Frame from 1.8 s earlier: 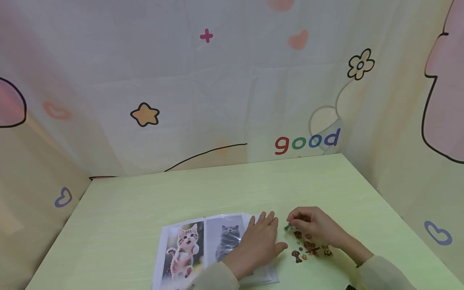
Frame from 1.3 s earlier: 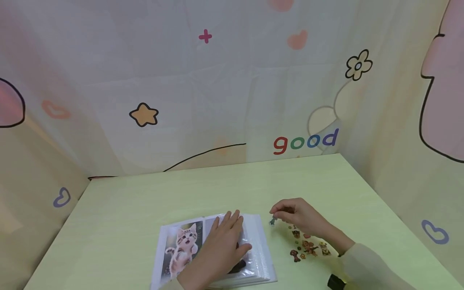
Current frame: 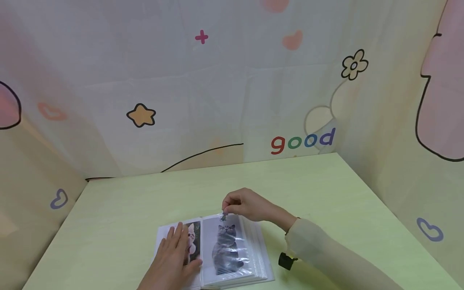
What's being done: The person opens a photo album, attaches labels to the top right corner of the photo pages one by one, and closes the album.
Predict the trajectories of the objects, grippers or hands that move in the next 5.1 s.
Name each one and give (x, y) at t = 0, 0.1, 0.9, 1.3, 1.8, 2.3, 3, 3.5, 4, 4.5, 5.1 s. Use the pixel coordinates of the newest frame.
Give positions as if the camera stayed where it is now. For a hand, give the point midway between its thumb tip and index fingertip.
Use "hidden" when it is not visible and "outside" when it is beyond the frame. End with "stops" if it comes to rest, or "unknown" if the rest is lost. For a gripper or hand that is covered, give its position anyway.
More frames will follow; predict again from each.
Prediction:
grey-blue cartoon sticker: (223, 217) (220, 217) (201, 218) (198, 219) (197, 221) (196, 224) stops
left hand: (199, 236) (194, 235) (191, 237) (190, 239) unknown
right hand: (228, 207) (224, 207) (207, 206) (202, 210) (199, 212) (199, 215) (198, 217) (198, 218) (199, 218) (200, 216) (204, 226)

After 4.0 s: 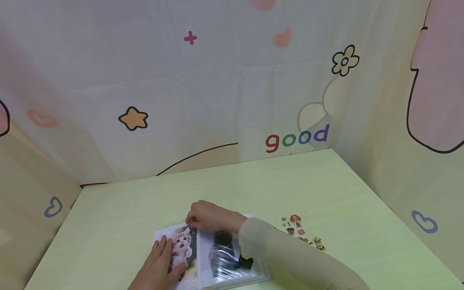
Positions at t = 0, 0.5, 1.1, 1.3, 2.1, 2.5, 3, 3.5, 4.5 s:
left hand: (186, 244) (188, 245) (202, 249) (202, 250) (209, 253) stops
right hand: (195, 220) (196, 218) (200, 228) (200, 229) (202, 232) (201, 230) (202, 226) (200, 237) (199, 236)

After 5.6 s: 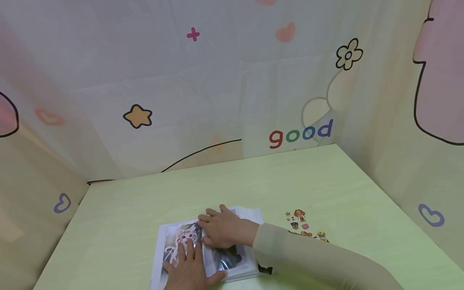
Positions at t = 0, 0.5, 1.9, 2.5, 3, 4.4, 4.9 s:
right hand: (204, 225) (204, 230) (205, 231) (205, 228) (205, 227) (233, 207) unknown

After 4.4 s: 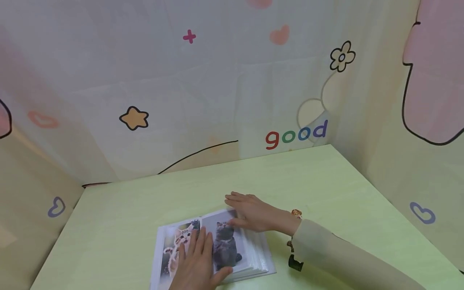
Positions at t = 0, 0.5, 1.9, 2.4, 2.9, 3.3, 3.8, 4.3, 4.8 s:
left hand: (225, 242) (224, 235) (241, 230) (258, 232) (274, 229) (283, 230) (284, 226) (284, 228) (285, 232)

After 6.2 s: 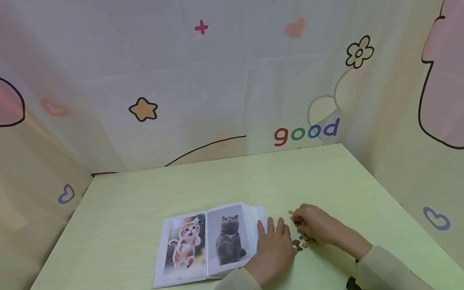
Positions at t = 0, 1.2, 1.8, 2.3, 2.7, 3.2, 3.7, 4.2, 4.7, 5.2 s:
brown and navy cartoon sticker: (297, 223) (298, 224) (298, 225) (298, 223) (299, 222) (299, 222) (299, 223) (296, 219) (286, 212) (265, 206)
left hand: (291, 231) (291, 231) (291, 232) (292, 232) (292, 231) (292, 228) (292, 226) (283, 223) (255, 224) (245, 228)
right hand: (293, 222) (295, 217) (296, 215) (297, 215) (297, 215) (297, 215) (297, 215) (295, 213) (286, 206) (265, 200)

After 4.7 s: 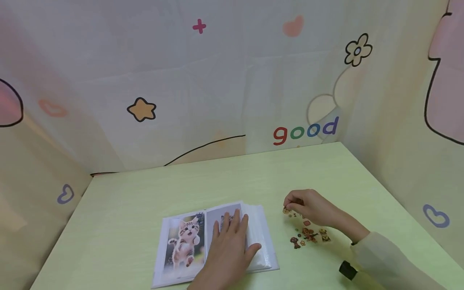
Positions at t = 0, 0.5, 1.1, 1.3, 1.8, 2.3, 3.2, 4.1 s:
brown and navy cartoon sticker: (286, 210) (264, 205) (248, 204) (244, 205) (241, 207) stops
left hand: (255, 223) (245, 227) (246, 231) stops
right hand: (285, 205) (265, 199) (248, 198) (244, 198) (241, 201) stops

